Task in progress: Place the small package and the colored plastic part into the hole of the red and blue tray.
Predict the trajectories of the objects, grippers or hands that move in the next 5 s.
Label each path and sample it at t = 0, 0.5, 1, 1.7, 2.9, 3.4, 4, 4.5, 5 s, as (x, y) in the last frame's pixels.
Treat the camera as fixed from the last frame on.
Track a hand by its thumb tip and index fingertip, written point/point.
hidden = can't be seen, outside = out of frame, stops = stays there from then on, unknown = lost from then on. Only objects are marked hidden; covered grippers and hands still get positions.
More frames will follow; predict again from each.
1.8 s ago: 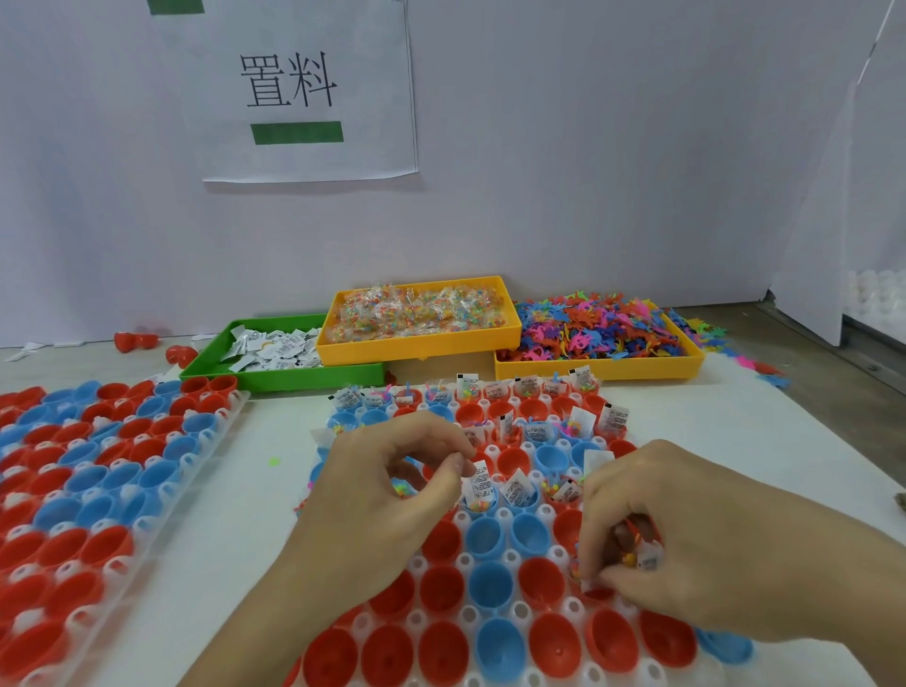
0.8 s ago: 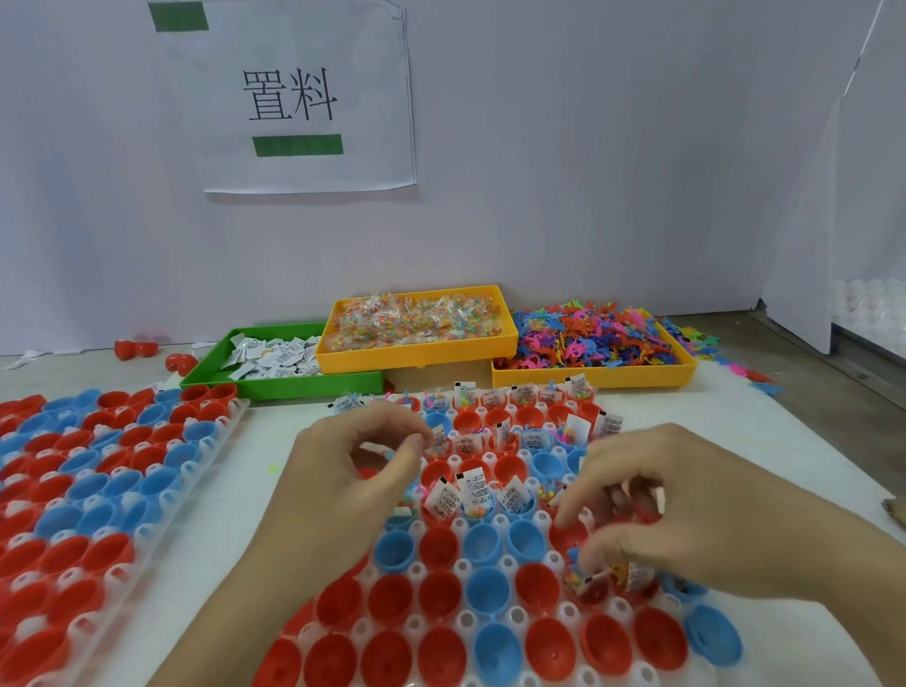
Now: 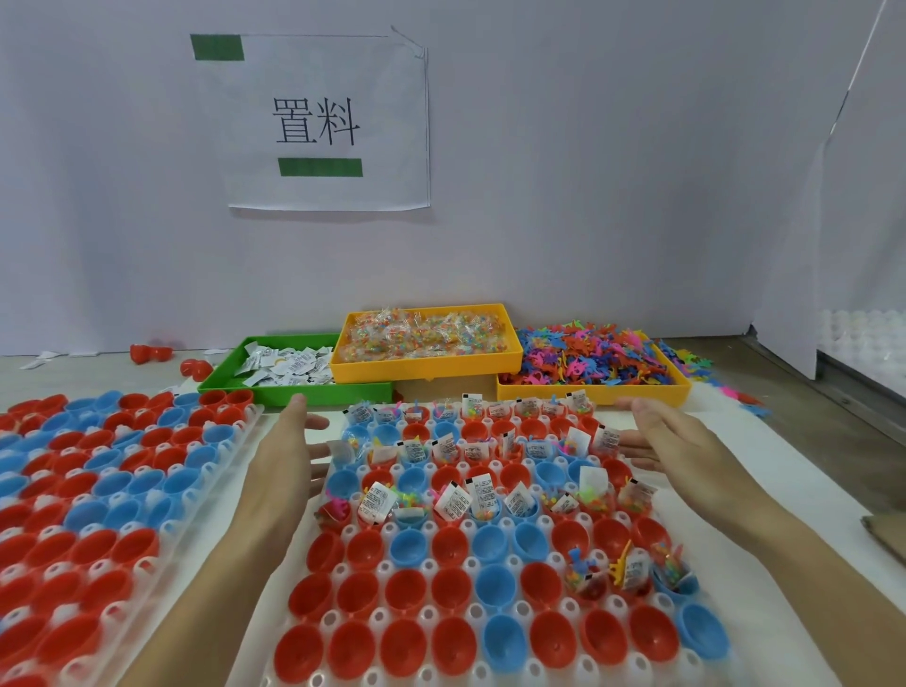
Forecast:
blue plastic toy: hidden hidden (613, 365) (548, 453) (503, 505) (540, 566) stops
left hand: (295, 393)/(334, 421) (296, 401)/(335, 425) (293, 395)/(328, 407) (403, 423)/(423, 425) (489, 511)/(507, 497) (486, 503)/(501, 492) (484, 500)/(499, 491) (467, 480)/(482, 478) (435, 449)/(452, 450)
right hand: (634, 399)/(608, 397) (627, 398)/(626, 373) (615, 356)/(610, 356) (540, 440)/(539, 445) (505, 495)/(495, 489) (528, 543)/(520, 551) (524, 551)/(521, 552) (521, 433)/(505, 440) (451, 331)/(441, 337)

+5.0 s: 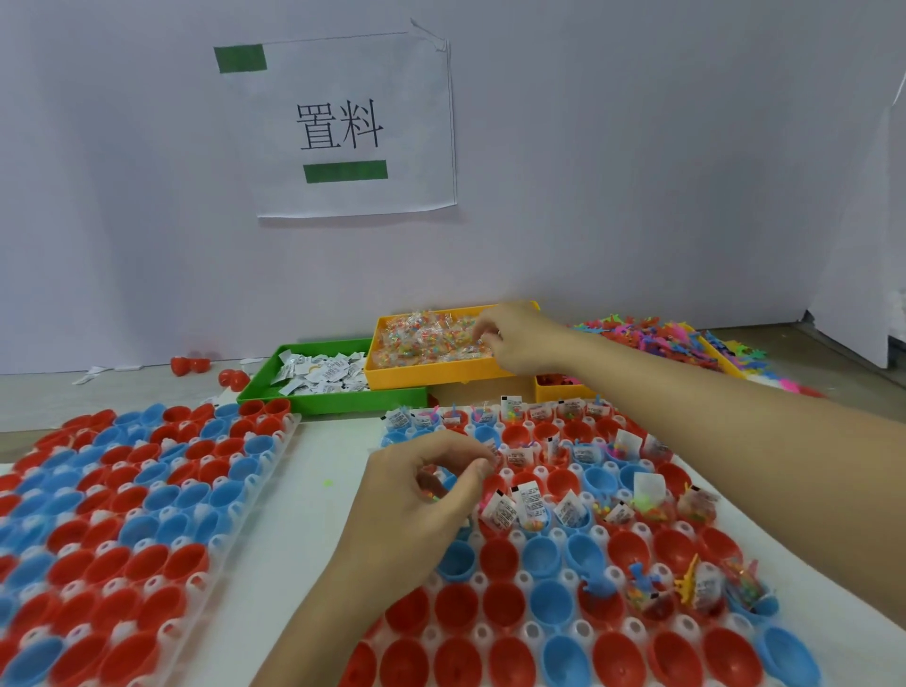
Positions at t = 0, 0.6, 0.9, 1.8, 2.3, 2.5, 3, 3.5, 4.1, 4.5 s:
clear packet of colored beads: hidden (472, 338) (484, 332) (539, 447) (521, 456) (519, 461) (526, 473) (589, 590) stops
left hand: (482, 460)/(500, 461) (478, 456)/(503, 460) (480, 460)/(502, 461) (520, 463)/(522, 433) (530, 477)/(534, 438) (509, 470)/(523, 458) (532, 480)/(542, 492) (527, 477)/(539, 467) stops
right hand: (486, 333)/(475, 339) (477, 339)/(475, 343) (481, 333)/(482, 323) (544, 449)/(544, 421) (532, 459)/(518, 426) (525, 469)/(513, 447) (535, 475)/(526, 471) (579, 557)/(585, 566) (578, 579)/(579, 574) (577, 591)/(585, 578)

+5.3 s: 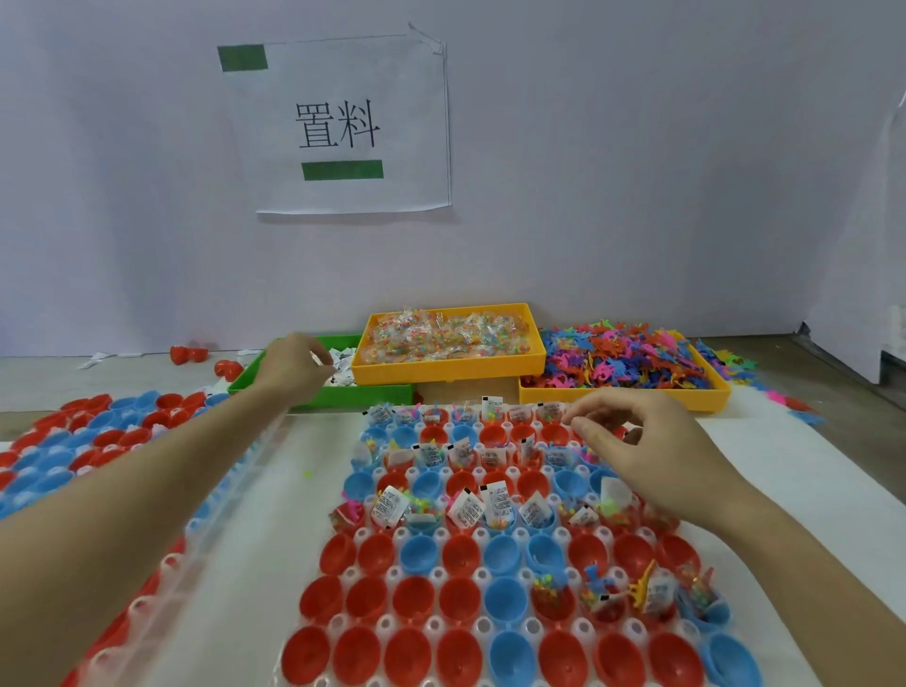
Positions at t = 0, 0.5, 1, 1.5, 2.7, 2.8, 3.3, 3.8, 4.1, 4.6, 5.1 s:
small white printed sachet: hidden (346, 369) (373, 348) (500, 495) (557, 594) stops
left hand: (331, 367)/(329, 366) (344, 369)/(340, 379) (380, 344)/(379, 351) (525, 507)/(499, 506) (470, 446)/(484, 456) (470, 447)/(484, 455) (473, 452)/(488, 461) (505, 501)/(514, 500) (557, 575)/(571, 552) (549, 544)/(565, 521) (332, 407)/(343, 405)
right hand: (571, 421)/(561, 425) (564, 427)/(551, 427) (558, 425)/(544, 420) (504, 489)/(504, 489) (535, 571)/(534, 572) (530, 580)/(533, 577) (530, 586)/(539, 587) (527, 581)/(528, 559) (547, 473)/(550, 485) (563, 439)/(553, 447) (715, 375)/(688, 352)

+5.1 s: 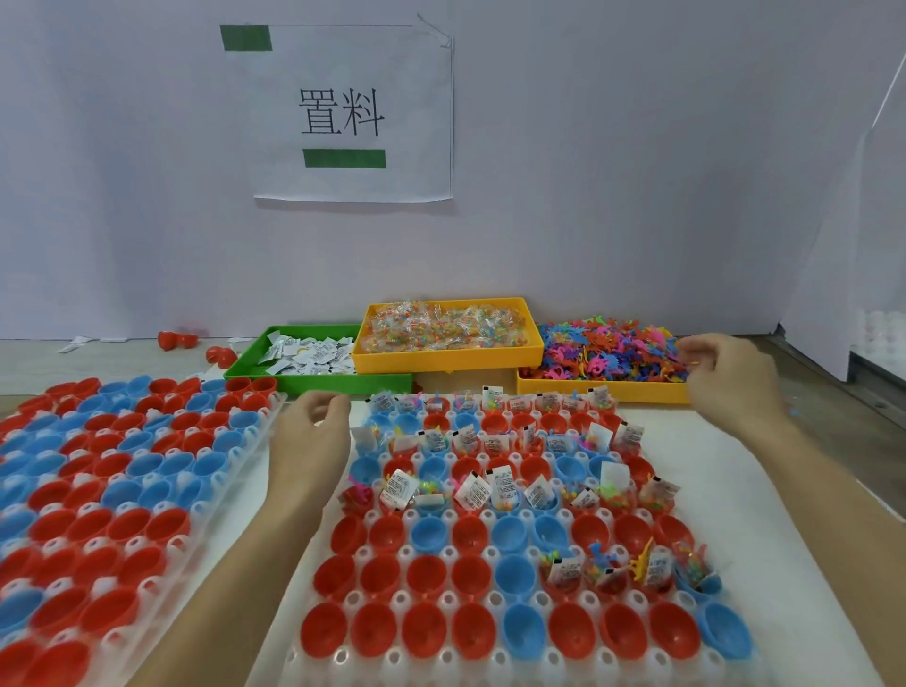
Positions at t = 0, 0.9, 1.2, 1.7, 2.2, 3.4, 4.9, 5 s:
red-orange plastic toy: hidden (665, 366) (671, 357) (669, 342) (562, 387) (514, 567) stops
left hand: (339, 393)/(349, 391) (339, 391)/(343, 387) (342, 395)/(347, 388) (341, 390)/(352, 380) (426, 411)/(444, 411) (526, 547)/(529, 543) (463, 335)/(467, 334) (463, 318)/(468, 320)
right hand: (704, 369)/(679, 348) (677, 375)/(668, 375) (688, 362)/(677, 358) (669, 335)/(668, 333) (574, 383)/(567, 371) (541, 429)/(525, 412) (599, 399)/(584, 396) (598, 399)/(583, 396)

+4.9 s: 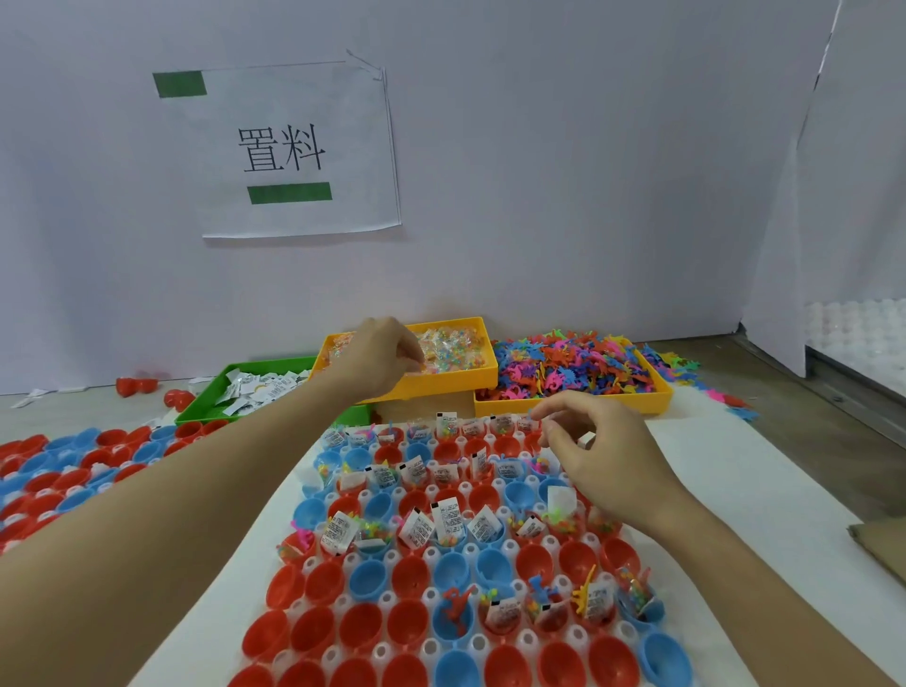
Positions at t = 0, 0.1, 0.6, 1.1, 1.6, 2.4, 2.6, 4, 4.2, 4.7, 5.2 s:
clear packet of colored beads: (420, 361) (417, 354) (465, 466) (453, 482) (450, 482) (448, 481) (449, 489) (455, 616) stops
left hand: (414, 362)/(419, 360) (412, 345)/(417, 346) (455, 464)/(466, 458) (445, 484)/(444, 479) (444, 496)/(450, 472) (442, 490)/(447, 489) (453, 505)/(449, 501) (369, 432)/(388, 433) (321, 407)/(336, 406) (286, 393)/(291, 405) (281, 397)/(290, 396)
right hand: (543, 420)/(526, 419) (542, 420)/(525, 419) (471, 470)/(457, 451) (441, 504)/(441, 472) (450, 490)/(441, 474) (447, 479)/(436, 473) (451, 490)/(437, 480) (435, 599)/(421, 612) (449, 515)/(432, 519) (561, 402)/(540, 399) (565, 399)/(543, 395)

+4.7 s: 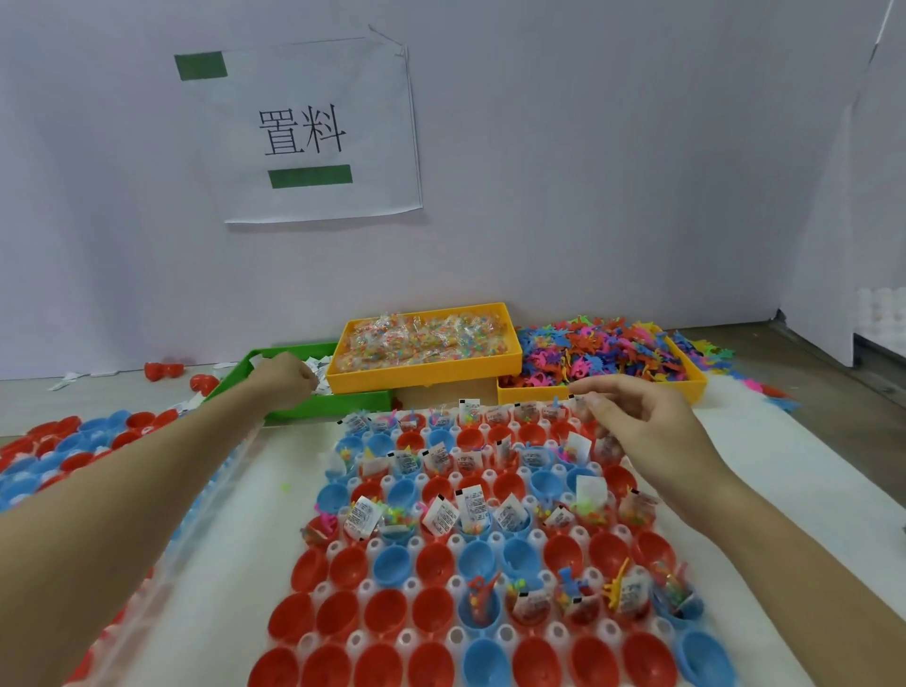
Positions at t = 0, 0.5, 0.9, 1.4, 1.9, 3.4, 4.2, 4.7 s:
small white printed sachet: hidden (319, 373) (311, 366) (328, 355) (451, 528) (491, 601) (479, 606) (479, 606)
left hand: (307, 378)/(313, 390) (303, 382)/(312, 381) (297, 359)/(302, 377) (321, 342)/(321, 347) (449, 516)/(469, 505) (490, 594)/(486, 595) (496, 545)/(479, 541) (355, 410)/(373, 428)
right hand: (589, 389)/(568, 386) (595, 385)/(571, 381) (592, 386)/(568, 381) (588, 388)/(564, 386) (581, 388)/(557, 385) (583, 391)/(558, 388) (622, 381)/(598, 374) (542, 369)/(543, 357)

